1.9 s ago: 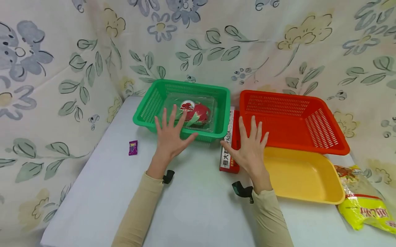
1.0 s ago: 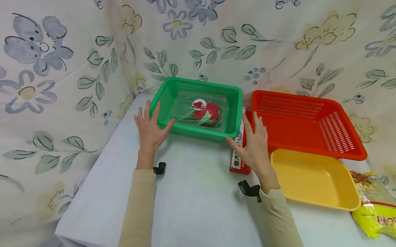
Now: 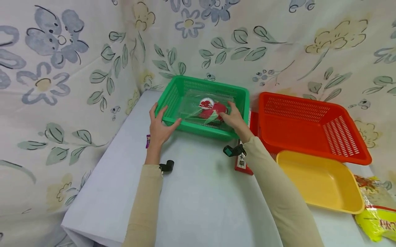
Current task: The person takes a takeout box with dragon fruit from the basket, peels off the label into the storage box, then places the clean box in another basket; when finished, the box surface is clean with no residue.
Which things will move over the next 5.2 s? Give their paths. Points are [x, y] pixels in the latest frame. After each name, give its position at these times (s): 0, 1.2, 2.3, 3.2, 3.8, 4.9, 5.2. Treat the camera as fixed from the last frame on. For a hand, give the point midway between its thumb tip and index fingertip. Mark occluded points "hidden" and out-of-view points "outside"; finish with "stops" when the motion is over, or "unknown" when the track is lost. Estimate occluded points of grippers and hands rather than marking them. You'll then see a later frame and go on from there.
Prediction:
clear plastic takeout box with dragon fruit: [206, 109] [214, 101] [242, 191] [236, 191] stops
round red and white sticker label: [207, 104] [221, 92] [248, 185] [240, 185] stops
left hand: [172, 112] [172, 112] [172, 112] [172, 112] [169, 108] [222, 168] [222, 173]
right hand: [225, 106] [254, 103] [286, 197] [276, 199] [275, 195] stops

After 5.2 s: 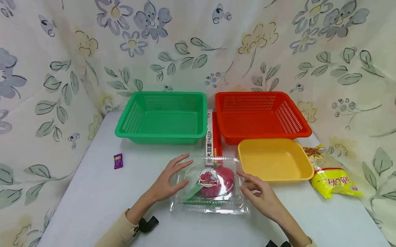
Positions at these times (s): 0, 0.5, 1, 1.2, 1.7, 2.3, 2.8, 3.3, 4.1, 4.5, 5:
round red and white sticker label: [209, 178] [208, 178] [208, 178] [208, 178] [208, 178] [208, 178] [208, 178] [208, 179] [207, 179] [212, 181] [239, 149]
right hand: [238, 183] [236, 183] [234, 179] [234, 176] [227, 167] [215, 174] [212, 176] [214, 176] [213, 176] [216, 173] [249, 148]

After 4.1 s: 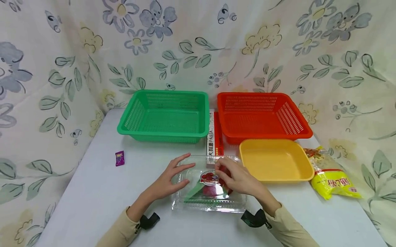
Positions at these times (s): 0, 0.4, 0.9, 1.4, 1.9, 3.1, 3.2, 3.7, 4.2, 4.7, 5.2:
round red and white sticker label: [209, 178] [214, 179] [241, 148] [257, 144] [267, 150] [270, 158] stops
right hand: [215, 175] [219, 172] [251, 148] [266, 144] [275, 149] [275, 160] [274, 160] [274, 158] [272, 158] [284, 143] [295, 136]

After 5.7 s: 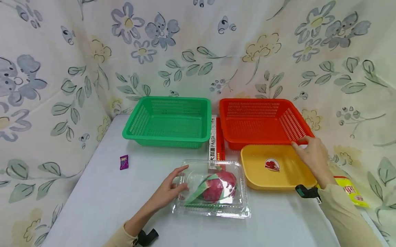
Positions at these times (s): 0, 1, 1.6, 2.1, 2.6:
clear plastic takeout box with dragon fruit: [210, 189] [205, 186] [224, 142] [252, 118] [258, 118]
left hand: [187, 177] [176, 170] [191, 128] [224, 104] [237, 104]

